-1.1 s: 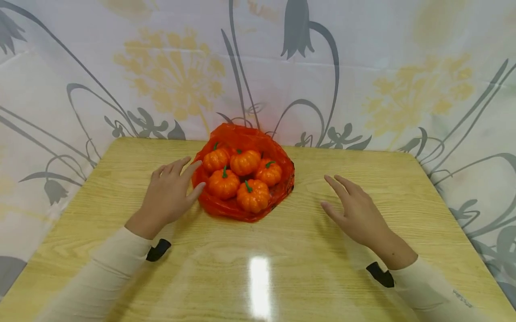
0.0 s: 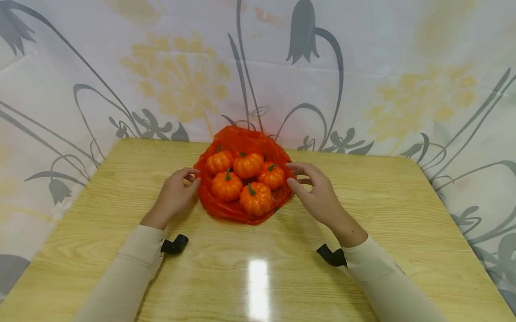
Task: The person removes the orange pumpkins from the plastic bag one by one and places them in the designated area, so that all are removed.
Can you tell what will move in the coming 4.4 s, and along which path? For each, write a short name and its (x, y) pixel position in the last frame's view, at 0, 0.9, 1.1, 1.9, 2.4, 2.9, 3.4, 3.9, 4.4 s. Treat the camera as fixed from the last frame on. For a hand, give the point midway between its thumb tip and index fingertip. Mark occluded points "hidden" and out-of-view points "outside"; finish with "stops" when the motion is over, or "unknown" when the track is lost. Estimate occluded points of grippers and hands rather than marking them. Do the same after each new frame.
right hand: (289, 174) (269, 189) (269, 191) (266, 196) stops

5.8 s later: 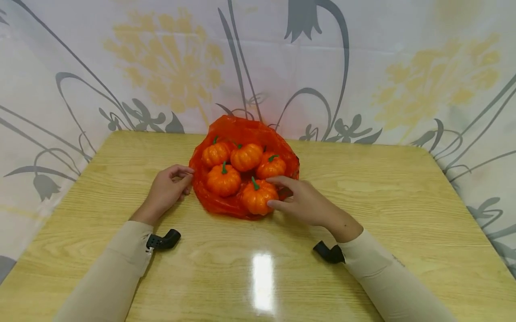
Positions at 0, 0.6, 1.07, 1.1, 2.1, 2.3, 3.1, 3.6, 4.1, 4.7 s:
small orange pumpkin: (260, 197) (265, 195) (276, 192) (276, 191) (313, 153) (317, 151) (325, 157) (325, 161) stops
right hand: (268, 193) (273, 191) (284, 188) (285, 187) (320, 152) (325, 149) (332, 154) (333, 160) stops

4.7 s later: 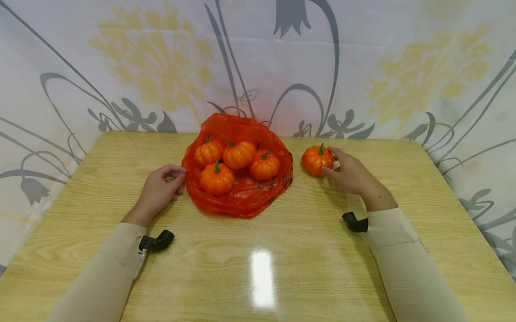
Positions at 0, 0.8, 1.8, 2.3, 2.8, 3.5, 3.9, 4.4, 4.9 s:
right hand: (325, 157) (306, 153) (272, 164) (269, 162) (270, 163) (272, 167) (271, 170) stops

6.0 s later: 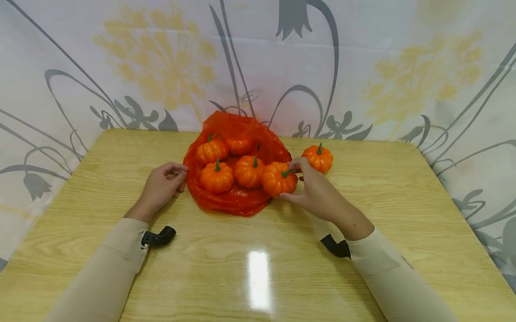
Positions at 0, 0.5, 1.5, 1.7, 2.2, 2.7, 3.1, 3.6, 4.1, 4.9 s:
small orange pumpkin: (279, 180) (291, 180) (327, 151) (336, 147) (352, 146) (354, 154) (351, 162) (350, 164) stops
right hand: (286, 181) (299, 183) (333, 151) (342, 147) (357, 143) (360, 149) (356, 154) (354, 157) stops

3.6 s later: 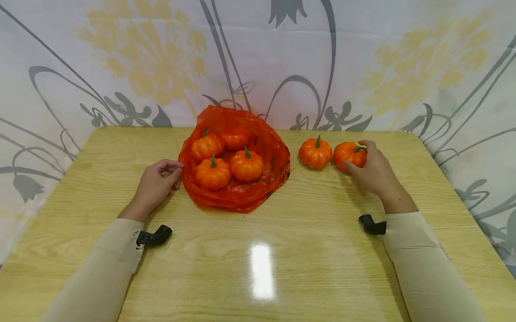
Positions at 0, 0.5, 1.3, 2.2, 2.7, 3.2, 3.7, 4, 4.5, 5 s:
right hand: (353, 150) (351, 152) (351, 150) (334, 144) (313, 149) (293, 148) (272, 146) (258, 151) (253, 161) (252, 167)

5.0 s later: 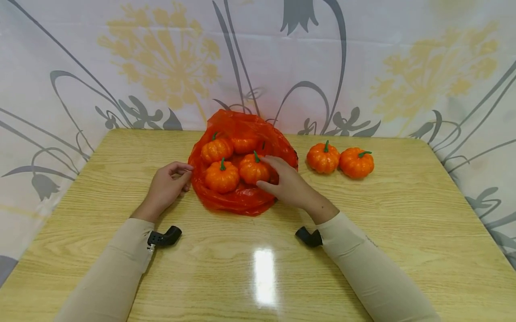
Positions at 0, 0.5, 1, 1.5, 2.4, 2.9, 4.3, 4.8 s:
small orange pumpkin: (255, 170) (255, 170) (256, 172) (256, 174) (256, 178) (262, 179) (287, 194) (307, 194)
right hand: (260, 170) (261, 173) (263, 176) (262, 173) (260, 175) (264, 175) (290, 194) (309, 192)

